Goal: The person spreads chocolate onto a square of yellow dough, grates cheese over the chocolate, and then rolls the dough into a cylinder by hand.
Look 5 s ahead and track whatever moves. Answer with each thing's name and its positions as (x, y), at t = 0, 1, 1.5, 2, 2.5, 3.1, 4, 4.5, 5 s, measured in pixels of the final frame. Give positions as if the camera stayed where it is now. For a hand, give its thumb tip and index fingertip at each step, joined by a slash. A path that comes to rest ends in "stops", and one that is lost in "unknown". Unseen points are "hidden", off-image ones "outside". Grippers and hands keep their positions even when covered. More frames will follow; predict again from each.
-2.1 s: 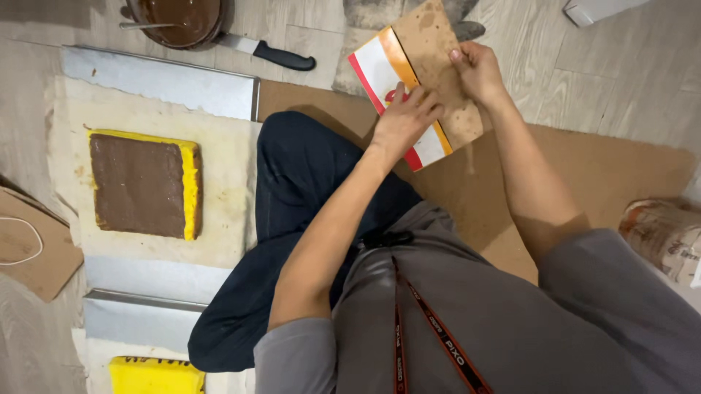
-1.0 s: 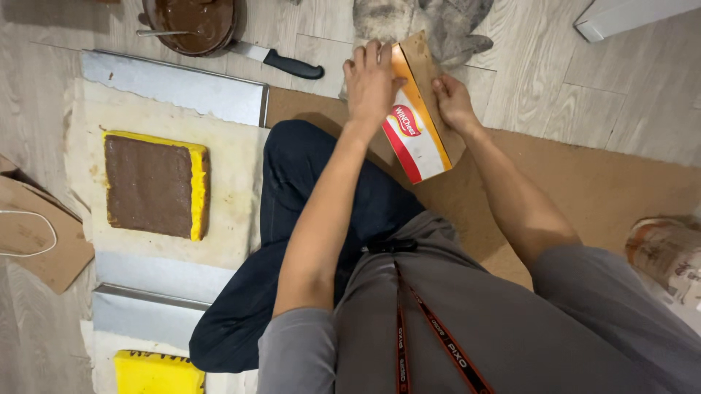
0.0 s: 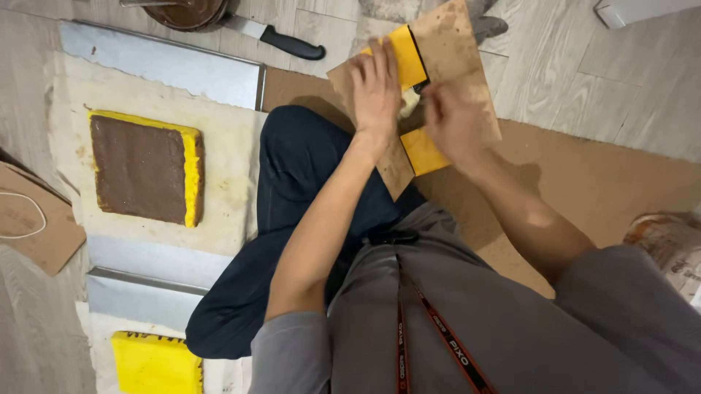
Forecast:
small metal hand grater: (421, 88) (415, 66) (354, 71) (254, 115) (184, 183) (113, 199) (143, 181) (169, 163) (163, 159)
pale yellow cheese block: hidden hidden (394, 87) (415, 115) (324, 146) (116, 200) (142, 208) (133, 173) (145, 191)
left hand: (389, 74)/(382, 37) (408, 102)/(392, 112) (352, 98)/(353, 98) (263, 141)/(265, 137) (207, 203)/(211, 202) (143, 214)/(147, 205) (171, 194)/(176, 193) (189, 174)/(191, 168) (187, 175)/(189, 168)
right hand: (433, 97)/(427, 92) (409, 115)/(406, 108) (406, 115)/(412, 93) (409, 122)/(421, 102) (338, 157)/(301, 123) (110, 214)/(88, 198) (130, 210)/(121, 203) (130, 183)/(124, 176) (135, 193)/(127, 189)

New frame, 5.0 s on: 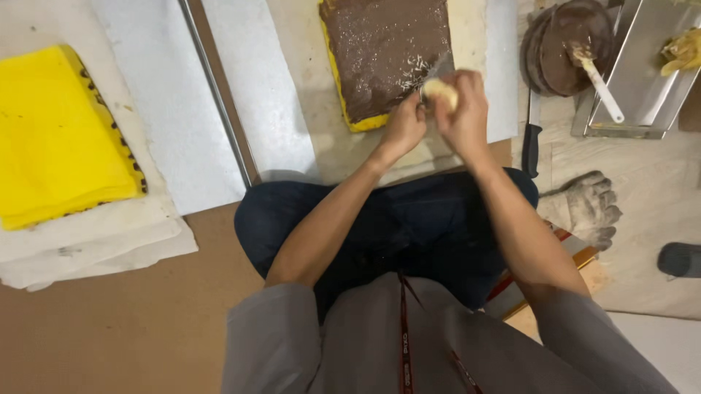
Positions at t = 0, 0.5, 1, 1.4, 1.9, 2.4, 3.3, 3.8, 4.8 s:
small metal hand grater: (433, 77) (390, 83) (375, 92) (361, 95) (408, 86) (425, 70) (449, 62) (444, 50) (391, 52)
pale yellow cheese block: (440, 93) (404, 88) (396, 76) (377, 96) (431, 77) (426, 98) (459, 72) (460, 48) (413, 29)
left hand: (420, 106)/(424, 104) (381, 113)/(383, 117) (371, 121)/(372, 121) (358, 121)/(361, 116) (399, 111)/(399, 111) (407, 106)/(410, 107) (434, 89)/(431, 95) (430, 80)/(435, 75) (389, 83)/(389, 84)
right hand: (443, 88)/(450, 79) (398, 92)/(403, 83) (391, 82)/(397, 74) (368, 99)/(373, 85) (427, 79)/(434, 68) (431, 89)/(435, 79) (447, 73)/(459, 63) (455, 49)/(464, 40) (410, 35)/(417, 25)

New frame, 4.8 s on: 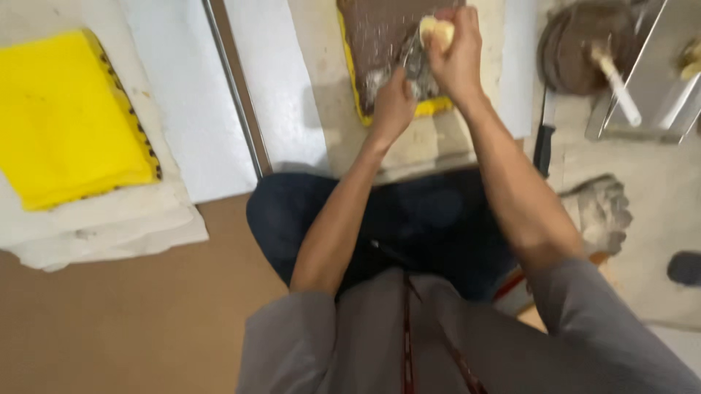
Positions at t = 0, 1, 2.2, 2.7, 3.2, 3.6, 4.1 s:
small metal hand grater: (412, 55) (374, 48) (427, 45) (444, 38) (460, 25) (471, 15) (451, 44)
pale yellow cheese block: (436, 33) (384, 61) (444, 15) (459, 26) (482, 14) (465, 33) (481, 29)
left hand: (408, 86)/(407, 86) (370, 87)/(373, 84) (418, 67)/(421, 63) (435, 53)/(437, 51) (449, 65)/(446, 49) (458, 65)/(459, 57) (438, 72)/(440, 61)
right hand: (433, 39)/(441, 29) (375, 66)/(380, 51) (441, 19)/(447, 7) (452, 20)/(461, 8) (468, 17)/(477, 2) (469, 25)/(477, 15) (466, 27)/(477, 18)

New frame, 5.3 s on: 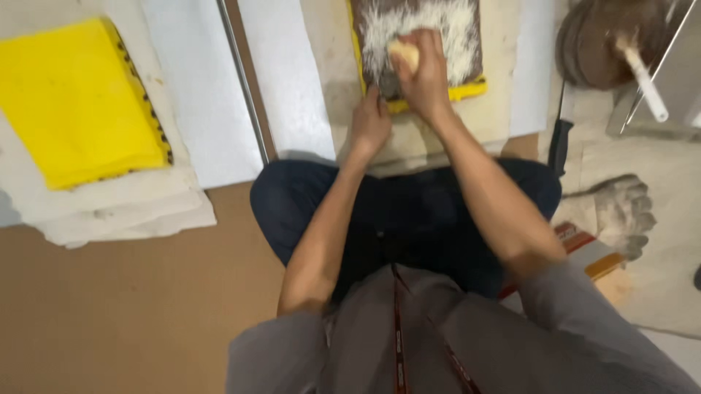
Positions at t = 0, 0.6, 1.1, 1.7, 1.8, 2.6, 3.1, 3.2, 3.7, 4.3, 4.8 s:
small metal hand grater: (388, 77) (431, 63) (458, 67) (481, 58) (472, 59) (437, 12) (396, 63) (392, 41) (398, 73) (452, 71) (448, 50)
pale yellow cheese block: (404, 55) (446, 55) (471, 61) (481, 65) (502, 39) (438, 34) (407, 45) (400, 63) (410, 55) (469, 51) (449, 70)
left hand: (382, 98)/(385, 93) (418, 98)/(421, 96) (443, 93)/(444, 95) (454, 92)/(461, 79) (455, 90)/(461, 79) (424, 68)/(425, 54) (393, 90)/(392, 81) (395, 93)/(395, 92) (394, 106)/(397, 106) (440, 108)/(436, 88) (436, 105)/(433, 84)
right hand: (398, 52)/(403, 40) (442, 53)/(449, 48) (464, 50)/(473, 47) (483, 48)/(494, 44) (497, 37)/(504, 36) (437, 18)/(447, 10) (400, 35)/(407, 30) (392, 58)/(399, 51) (402, 50)/(409, 42) (463, 46)/(469, 43) (449, 60)/(458, 51)

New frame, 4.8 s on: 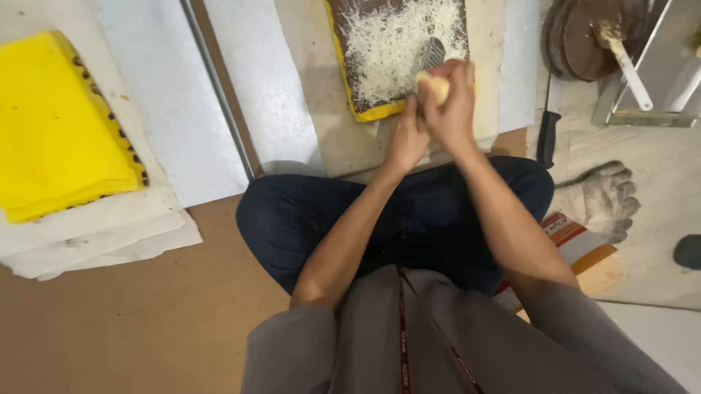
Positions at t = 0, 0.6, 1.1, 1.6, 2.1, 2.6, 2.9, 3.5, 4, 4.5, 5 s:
small metal hand grater: (430, 61) (449, 26) (396, 24) (350, 15) (386, 6) (423, 22) (453, 12) (440, 34) (399, 25) (592, 126) (578, 283)
pale yellow cheese block: (434, 86) (461, 37) (416, 30) (366, 3) (399, 29) (445, 2) outside (489, 33) (557, 80) (645, 264) (616, 313)
left hand: (421, 117)/(417, 96) (441, 73)/(443, 59) (398, 63)/(396, 53) (364, 72)/(357, 51) (388, 58)/(389, 45) (417, 57)/(417, 39) (441, 54)/(441, 32) (425, 67)/(423, 61) (379, 65)/(384, 48) (543, 155)/(546, 161) (559, 296)/(568, 280)
right hand: (433, 77)/(442, 68) (454, 26)/(463, 26) (404, 19)/(412, 15) (362, 5)/(370, 0) (391, 14)/(401, 4) outside outside (469, 24)/(479, 10) (558, 72)/(559, 58) (668, 274)/(645, 259) (637, 319)/(620, 314)

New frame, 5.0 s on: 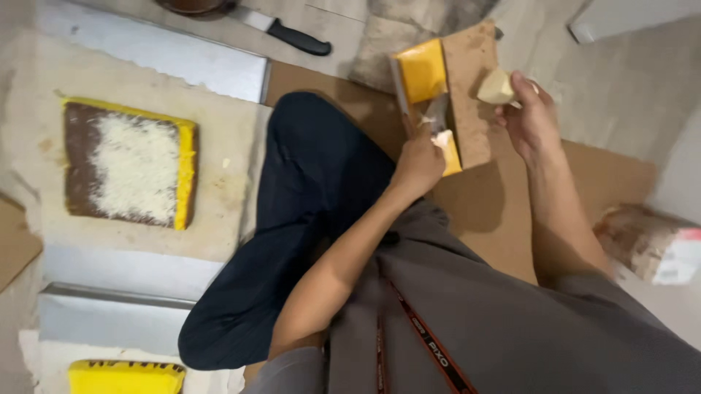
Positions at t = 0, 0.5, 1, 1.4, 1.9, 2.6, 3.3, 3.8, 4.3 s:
pale yellow cheese block: (497, 88) (415, 122) hidden hidden hidden hidden hidden hidden hidden
stained cream rolling cloth: (148, 160) (148, 160) (148, 160) (148, 160) (148, 160) (171, 165) (149, 186) (152, 175) (147, 171)
left hand: (432, 145)/(431, 118) (385, 158)/(387, 143) (220, 174)/(216, 168) (180, 192)/(181, 190) (169, 224)/(153, 216) (217, 244)/(214, 251) (221, 244)/(210, 242) (195, 233)/(183, 224) (154, 235)/(142, 221)
right hand: (512, 72)/(505, 80) (417, 132)/(416, 107) (299, 154)/(293, 149) (266, 165)/(257, 161) (229, 162)/(218, 157) (233, 117)/(237, 108) (228, 164)/(208, 159) (226, 152)/(202, 155) (155, 134)/(144, 140)

